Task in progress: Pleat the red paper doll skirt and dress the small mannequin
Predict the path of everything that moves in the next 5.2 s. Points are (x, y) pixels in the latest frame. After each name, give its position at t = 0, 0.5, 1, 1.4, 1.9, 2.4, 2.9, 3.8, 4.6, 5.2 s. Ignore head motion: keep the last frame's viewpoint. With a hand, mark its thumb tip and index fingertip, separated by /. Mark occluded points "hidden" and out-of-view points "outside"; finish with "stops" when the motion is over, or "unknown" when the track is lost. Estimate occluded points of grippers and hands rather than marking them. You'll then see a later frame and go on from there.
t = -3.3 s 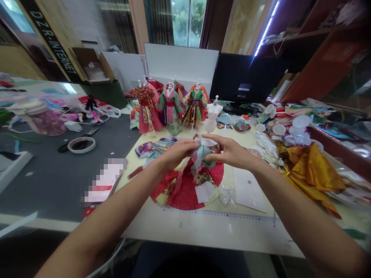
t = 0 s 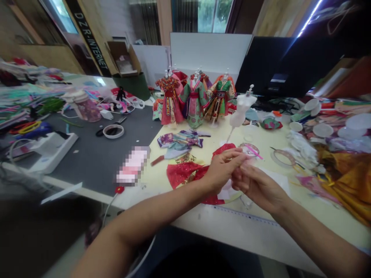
white fabric piece: (227, 192) (227, 192) (227, 192) (227, 189) (234, 167) (235, 163) (242, 159) (238, 135) (244, 108) (242, 108)
sheer pink fabric piece: (246, 164) (293, 160) (318, 184) stops
left hand: (246, 155)/(250, 158) (217, 152)/(219, 153) (191, 163)/(193, 163) (218, 184)/(221, 189) (233, 157)/(228, 158) (229, 151)/(228, 142) (235, 152)/(228, 152) (237, 125)/(232, 127) (236, 99)/(231, 103) (238, 99)/(233, 101)
right hand: (239, 166)/(237, 171) (296, 167)/(296, 172) (321, 175)/(322, 167) (243, 186)/(237, 181) (238, 176)/(233, 167) (241, 159)/(234, 158) (253, 156)/(247, 160) (255, 129)/(255, 136) (257, 102)/(256, 107) (252, 103)/(249, 105)

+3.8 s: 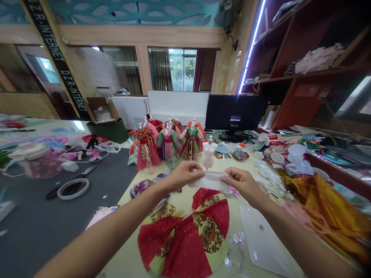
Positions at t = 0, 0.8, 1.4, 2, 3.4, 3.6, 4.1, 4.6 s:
small white mannequin on a stand: (209, 154) (209, 154) (209, 154) (209, 154) (209, 159) (209, 158) (207, 155) (191, 151)
white fabric piece: (210, 181) (210, 149) (209, 148) (208, 150) (210, 154) (209, 153) (205, 152) (187, 152)
left hand: (206, 173)/(203, 174) (202, 147)/(199, 149) (204, 146)/(201, 147) (204, 148)/(203, 147) (214, 152)/(220, 145) (214, 150)/(219, 144) (201, 144)/(200, 141) (196, 154)/(190, 137)
right hand: (221, 176)/(223, 181) (219, 148)/(220, 152) (216, 148)/(214, 149) (213, 150)/(212, 151) (213, 151)/(208, 154) (213, 150)/(209, 154) (210, 151)/(211, 154) (197, 151)/(197, 150)

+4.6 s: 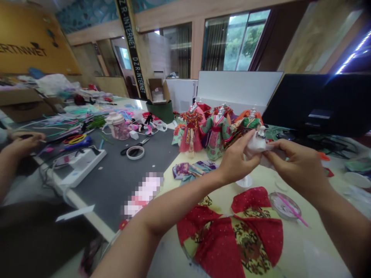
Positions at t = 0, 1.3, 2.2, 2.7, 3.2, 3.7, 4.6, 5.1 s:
small white mannequin on a stand: (255, 148) (235, 163) (236, 165) (236, 166) (231, 164) (232, 165) (239, 164) (242, 169)
white fabric piece: (258, 150) (236, 166) (238, 168) (239, 168) (247, 167) (247, 167) (244, 166) (246, 173)
left hand: (262, 154)/(258, 130) (236, 162)/(237, 148) (235, 162)/(235, 150) (238, 163)/(236, 151) (232, 160)/(229, 142) (227, 154)/(227, 138) (245, 165)/(236, 142) (249, 170)/(247, 148)
right hand: (266, 150)/(264, 149) (247, 166)/(247, 168) (247, 172)/(246, 175) (248, 171)/(244, 171) (266, 172)/(260, 178) (267, 171)/(262, 180) (253, 160)/(253, 152) (264, 159)/(262, 149)

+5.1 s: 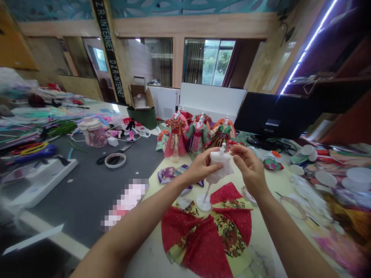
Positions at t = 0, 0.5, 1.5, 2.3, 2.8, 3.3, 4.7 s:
left hand: (224, 165)/(222, 149) (224, 167)/(222, 150) (219, 161)/(215, 149) (218, 159)/(213, 148) (218, 161)/(214, 151) (217, 163)/(212, 154) (219, 164)/(217, 152)
right hand: (233, 157)/(232, 149) (229, 165)/(231, 167) (232, 167)/(237, 156) (237, 160)/(235, 158) (229, 167)/(227, 169) (227, 175)/(226, 174) (273, 171)/(265, 167)

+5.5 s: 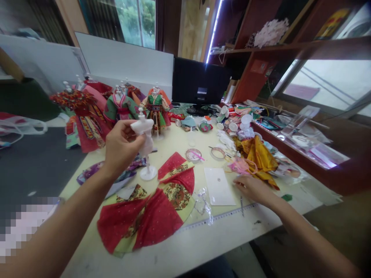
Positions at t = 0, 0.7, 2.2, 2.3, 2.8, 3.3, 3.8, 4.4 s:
thin gold tie: hidden hidden hidden (231, 162) (155, 142) (150, 139) stops
left hand: (146, 136)/(139, 122) (148, 136)/(131, 111) (147, 137)/(136, 116) (148, 137)/(137, 116) (148, 140)/(139, 119) (147, 140)/(137, 118) (149, 141)/(141, 121) (149, 142)/(139, 121)
right hand: (236, 183)/(234, 186) (214, 200)/(208, 191) unknown

